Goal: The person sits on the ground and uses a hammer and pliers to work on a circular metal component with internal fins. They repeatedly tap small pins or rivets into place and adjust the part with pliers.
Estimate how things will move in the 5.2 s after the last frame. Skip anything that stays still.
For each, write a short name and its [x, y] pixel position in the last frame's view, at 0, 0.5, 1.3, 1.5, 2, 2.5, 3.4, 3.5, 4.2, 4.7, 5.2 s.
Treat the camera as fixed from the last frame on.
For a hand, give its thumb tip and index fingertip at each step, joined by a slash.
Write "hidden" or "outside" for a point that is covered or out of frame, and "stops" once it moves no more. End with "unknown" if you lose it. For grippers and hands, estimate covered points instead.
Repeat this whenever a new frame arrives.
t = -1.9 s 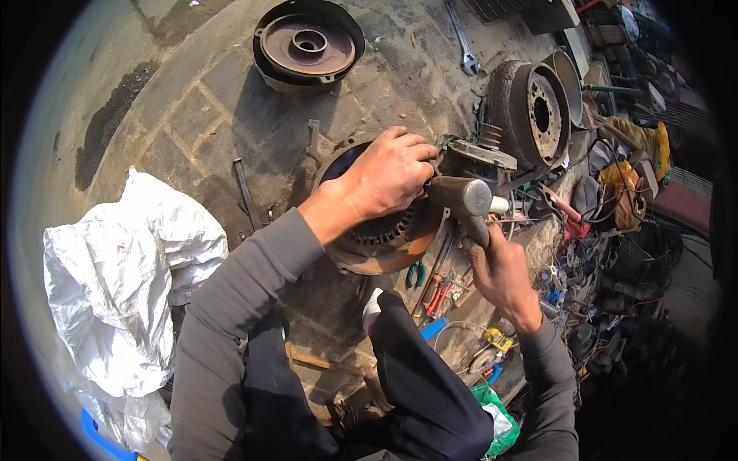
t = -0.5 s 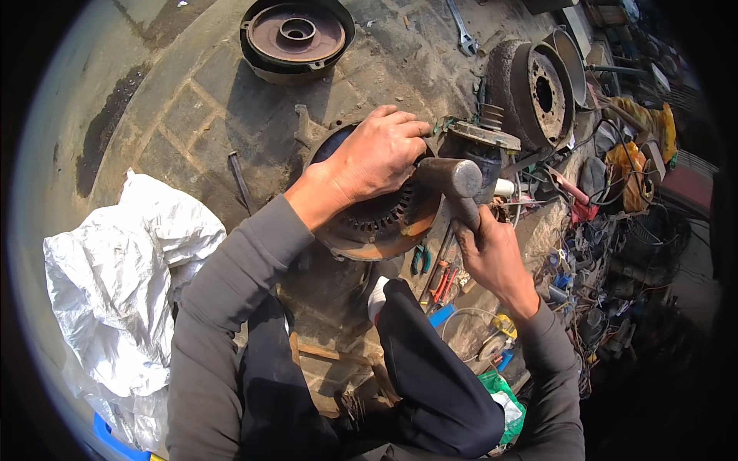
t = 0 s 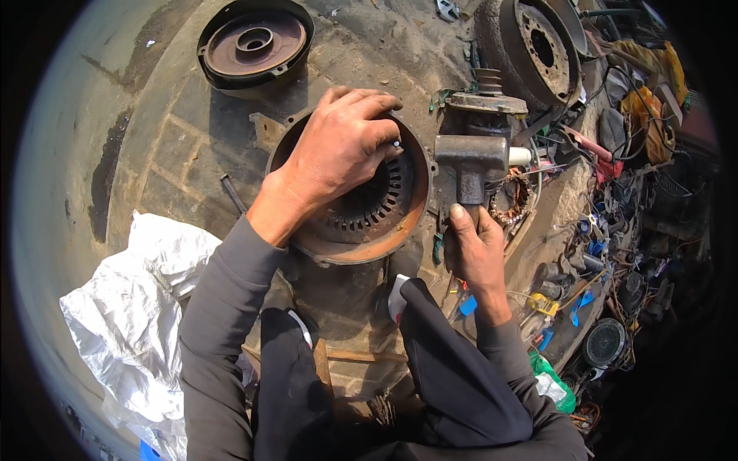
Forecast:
short steel sledge hammer: [470, 165] [428, 104] [430, 131] [427, 131] [428, 132] [437, 136] [487, 140] [512, 168] [496, 166] [539, 217] [447, 175]
thin metal punch rod: [395, 145] [372, 124] [378, 126] [381, 126] [388, 128] [393, 141] [399, 155] [403, 155] [407, 157] [404, 163] [392, 160]
rusty round motor stator housing with slots: [352, 187] [336, 171] [361, 187] [360, 186] [360, 187] [360, 190] [357, 200] stops
left hand: [389, 150]/[391, 135] [369, 131]/[369, 116] [378, 162]/[377, 156] [381, 161]/[381, 155] [365, 114]/[354, 113] [395, 157]/[386, 149] [388, 161]/[395, 135] [390, 162]/[396, 142] [391, 164]/[394, 146] [390, 170]/[392, 154] [387, 169]/[388, 152]
right hand: [457, 208]/[451, 228] [393, 167]/[421, 164] [406, 192]/[428, 186] [404, 194]/[427, 188] [406, 195]/[427, 189] [412, 194]/[431, 191] [489, 197]/[480, 196] [498, 226]/[491, 196] [503, 228]/[506, 214] [497, 253]/[489, 232] [468, 227]/[482, 220]

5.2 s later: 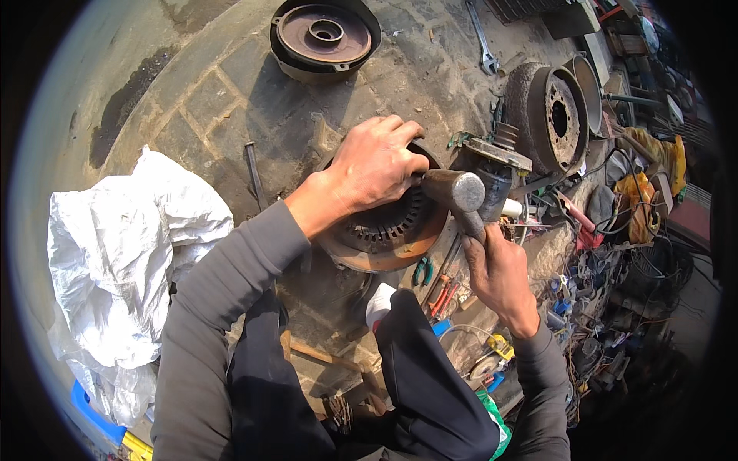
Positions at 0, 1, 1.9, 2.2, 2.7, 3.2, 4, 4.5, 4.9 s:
short steel sledge hammer: [460, 201] [488, 187] [460, 160] [464, 161] [468, 161] [514, 225] [461, 198] [464, 180] [468, 158]
thin metal punch rod: [417, 175] [421, 172] [428, 126] [429, 121] [426, 154] [425, 173] [418, 166] [416, 163] [416, 156]
left hand: [411, 182]/[417, 168] [410, 175]/[417, 162] [427, 131]/[429, 120] [425, 130]/[428, 119] [416, 161]/[418, 145] [417, 174]/[419, 158] [411, 172]/[416, 156] [410, 166]/[415, 150] [410, 161]/[414, 148]
right hand: [466, 247]/[479, 244] [467, 224]/[477, 220] [434, 199]/[444, 208] [437, 200]/[444, 208] [443, 201]/[447, 207] [488, 246]/[489, 228] [469, 238]/[478, 230] [463, 223]/[472, 224] [439, 199]/[447, 202]

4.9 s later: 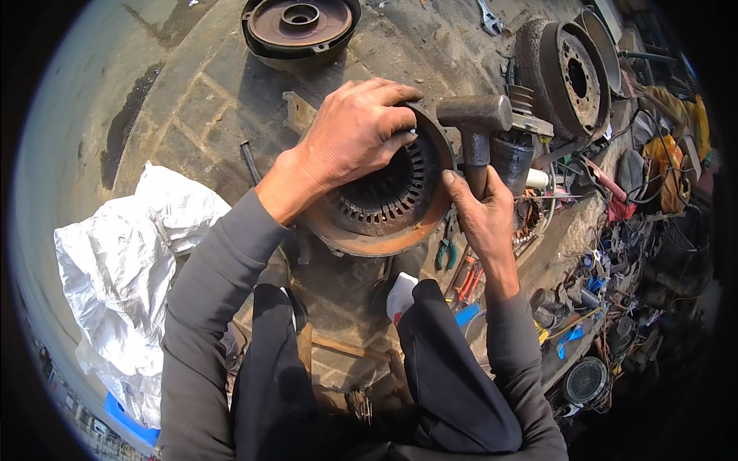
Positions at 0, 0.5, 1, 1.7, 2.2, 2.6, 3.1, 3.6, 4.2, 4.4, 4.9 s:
short steel sledge hammer: [475, 127] [473, 126] [477, 129] [501, 173] [456, 152] [465, 145] [503, 158] [462, 157] [489, 150] [457, 141] [462, 121]
thin metal punch rod: [412, 131] [409, 81] [412, 118] [423, 129] [406, 134] [410, 133] [420, 135] [410, 128] [414, 131] [406, 130] [406, 136]
left hand: [406, 137]/[408, 122] [407, 76]/[407, 65] [409, 124]/[407, 109] [406, 140]/[412, 122] [404, 141]/[412, 122] [405, 140]/[412, 119] [409, 147]/[410, 126] [395, 139]/[403, 120] [396, 137]/[407, 116] [400, 137]/[402, 116] [410, 135]/[414, 118]
right hand: [447, 177]/[458, 180] [445, 176]/[457, 181] [451, 173]/[459, 180] [491, 222]/[497, 205] [477, 213]/[489, 204] [478, 210]/[490, 206] [489, 214]/[495, 202] [469, 214]/[482, 210] [472, 199]/[484, 198] [466, 198]/[481, 205] [440, 175]/[459, 179]

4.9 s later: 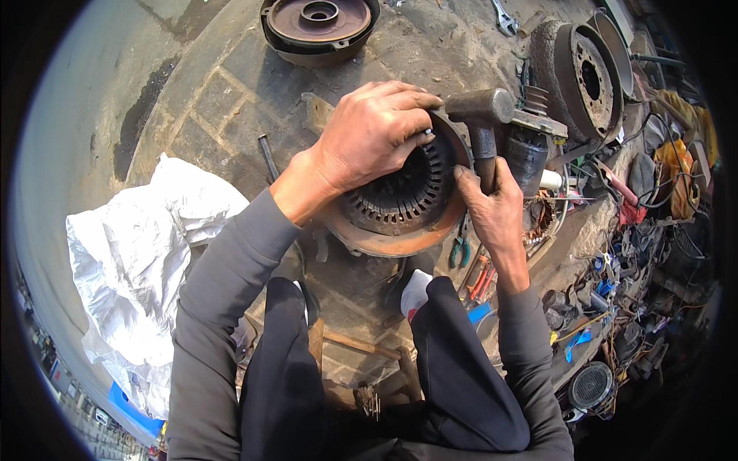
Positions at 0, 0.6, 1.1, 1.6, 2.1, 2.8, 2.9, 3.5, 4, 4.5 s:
short steel sledge hammer: [480, 120] [478, 122] [479, 123] [560, 162] [513, 195] [500, 180] [460, 172] [483, 126] [463, 101] [465, 105]
thin metal punch rod: [427, 133] [408, 88] [418, 127] [422, 130] [417, 144] [416, 138] [409, 137] [414, 131] [414, 91] [386, 90]
left hand: [431, 131]/[435, 115] [407, 87]/[405, 77] [416, 128]/[419, 113] [418, 141]/[416, 123] [411, 149]/[413, 127] [408, 140]/[413, 121] [406, 139]/[411, 122] [409, 136]/[410, 119] [408, 105]/[406, 93] [389, 94]/[389, 87]
right hand: [458, 172]/[476, 177] [456, 173]/[475, 179] [457, 174]/[474, 179] [529, 221]/[527, 204] [485, 230]/[495, 210] [484, 225]/[494, 213] [477, 220]/[489, 211] [478, 174]/[493, 180] [467, 151]/[480, 162] [468, 150]/[477, 159]

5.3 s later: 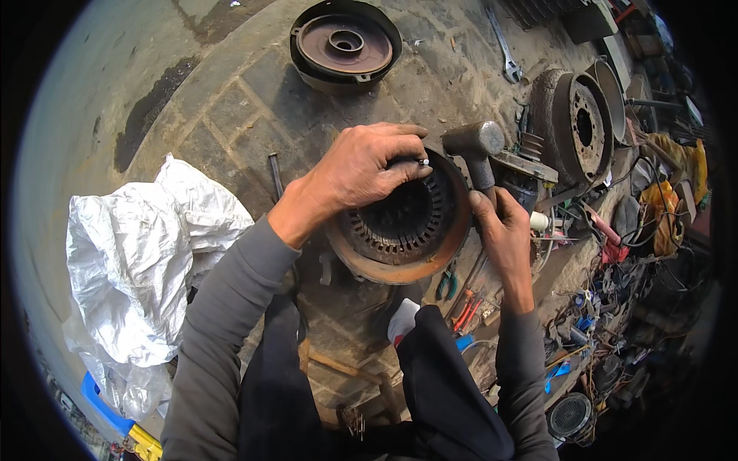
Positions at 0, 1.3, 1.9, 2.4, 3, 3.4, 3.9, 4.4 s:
short steel sledge hammer: [475, 151] [469, 176] [470, 189] [474, 144] [460, 144] stops
thin metal punch rod: [422, 163] [421, 168] [417, 160] [416, 166] [405, 139] [393, 142] [402, 141] [416, 153]
left hand: [421, 172]/[418, 157] [415, 174]/[418, 155] [412, 171]/[418, 153] [410, 172]/[414, 158] [406, 140]/[413, 130] [392, 140]/[396, 131] [400, 145]/[400, 134] [415, 168]/[414, 153]
right hand: [478, 195]/[479, 205] [478, 233]/[488, 229] [471, 236]/[479, 232] [469, 190]/[485, 191] [461, 187]/[475, 200] stops

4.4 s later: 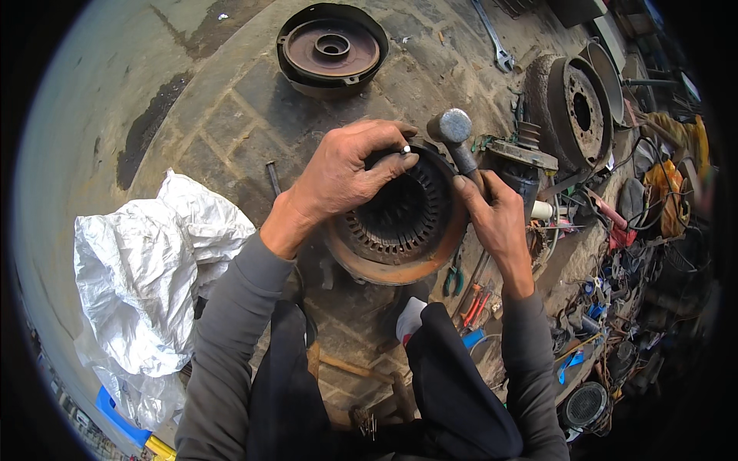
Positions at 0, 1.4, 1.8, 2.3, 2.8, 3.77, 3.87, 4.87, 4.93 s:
short steel sledge hammer: [454, 138] [513, 184] [530, 227] [551, 274] [433, 196] [512, 187] [506, 224] [460, 195] [465, 212]
thin metal punch rod: [406, 151] [409, 170] [401, 177] [395, 179] [383, 182] [389, 177] stops
left hand: [407, 166]/[404, 151] [404, 175]/[403, 159] [393, 180]/[405, 161] [400, 185]/[401, 164] [398, 178]/[399, 159] [389, 177]/[403, 138] [379, 174]/[401, 139] [359, 166]/[389, 141] [362, 165]/[388, 142]
right hand: [457, 180]/[470, 189] [500, 238]/[496, 225] [511, 289]/[498, 252] [488, 292]/[485, 248] [465, 246]/[475, 239] [492, 236]/[489, 223] [489, 253]/[478, 220] [460, 239]/[471, 241] [463, 250]/[468, 247]

